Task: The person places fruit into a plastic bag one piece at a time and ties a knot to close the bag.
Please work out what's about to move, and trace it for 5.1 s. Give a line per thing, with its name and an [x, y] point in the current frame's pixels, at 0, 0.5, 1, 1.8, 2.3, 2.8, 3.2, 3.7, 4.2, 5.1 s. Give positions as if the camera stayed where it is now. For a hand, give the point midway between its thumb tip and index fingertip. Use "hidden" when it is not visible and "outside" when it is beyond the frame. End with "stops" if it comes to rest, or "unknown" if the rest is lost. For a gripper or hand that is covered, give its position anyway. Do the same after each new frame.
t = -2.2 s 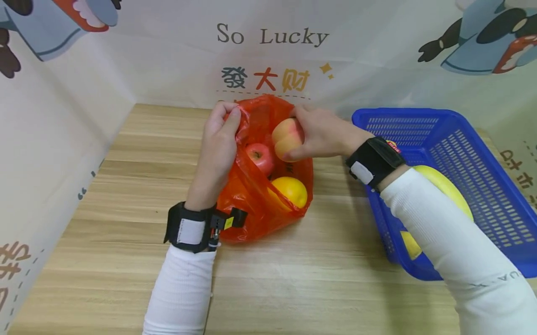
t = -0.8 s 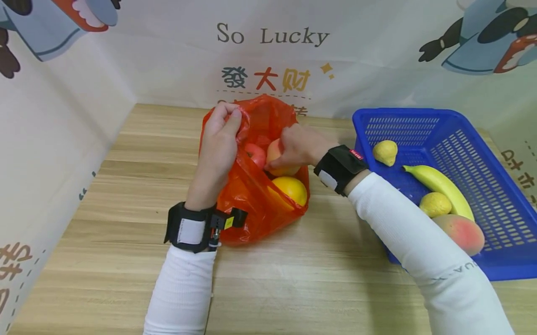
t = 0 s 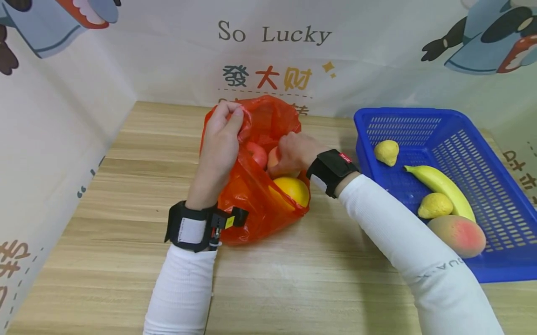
large peach: [457, 236] [457, 236] [457, 236] [457, 236] [457, 236] [455, 238] [454, 238] [456, 239] [448, 209] [426, 136]
right hand: [271, 169] [272, 156] [321, 149] [407, 178] [431, 214] [425, 229] stops

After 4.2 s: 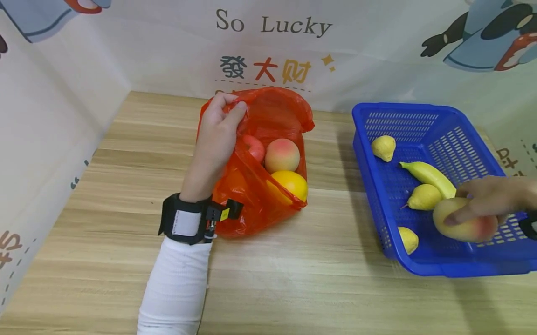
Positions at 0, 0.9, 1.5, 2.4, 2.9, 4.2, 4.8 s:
large peach: [443, 202] [425, 131] [348, 102] [272, 121] [264, 122] stops

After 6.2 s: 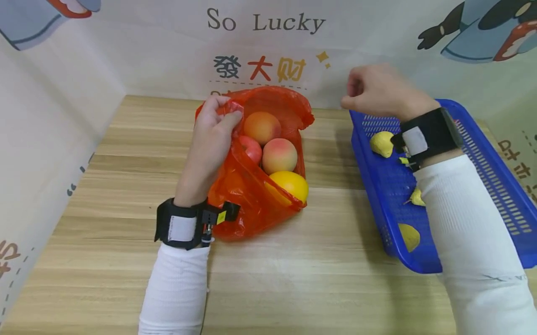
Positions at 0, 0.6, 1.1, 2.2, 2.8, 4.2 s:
small yellow pear: [383, 143] [383, 143] [383, 147] [409, 113] [356, 97] [254, 155]
right hand: [332, 108] [360, 129] [359, 150] [375, 114] [326, 101] [240, 157]

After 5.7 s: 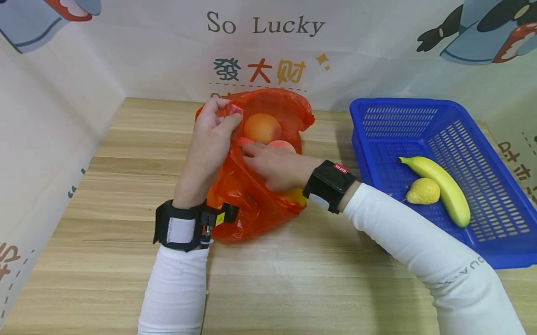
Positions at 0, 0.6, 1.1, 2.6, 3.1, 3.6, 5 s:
yellow banana: hidden hidden hidden hidden hidden [440, 167] [372, 126]
right hand: [243, 175] [249, 168] [300, 136] unknown

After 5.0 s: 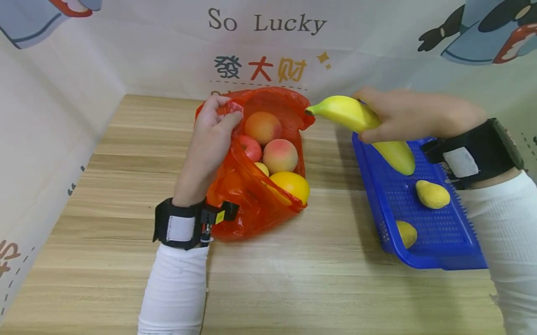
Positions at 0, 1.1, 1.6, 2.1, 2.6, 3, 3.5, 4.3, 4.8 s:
yellow banana: [373, 125] [286, 141] [268, 150] [264, 154] [263, 150] [262, 147] [261, 142] stops
right hand: [340, 125] [265, 144] [246, 144] [243, 148] [244, 142] [241, 134] [241, 132] [285, 130] [360, 117]

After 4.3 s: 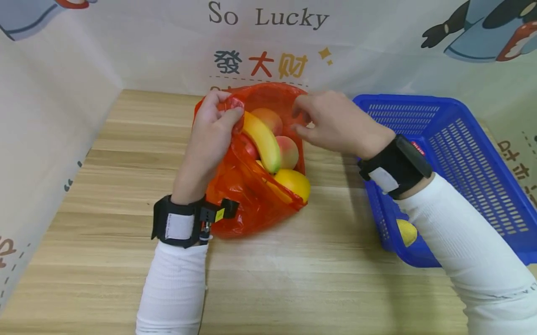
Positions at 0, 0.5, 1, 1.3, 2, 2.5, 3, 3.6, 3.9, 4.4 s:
small yellow pear: [432, 190] [432, 190] [432, 190] [431, 191] [428, 191] [428, 190] [423, 179] [414, 134] [381, 112] [327, 100]
right hand: [286, 127] [361, 114] [389, 170] [393, 192] [399, 192] [398, 191] [391, 183] [381, 138] [356, 116] [313, 102]

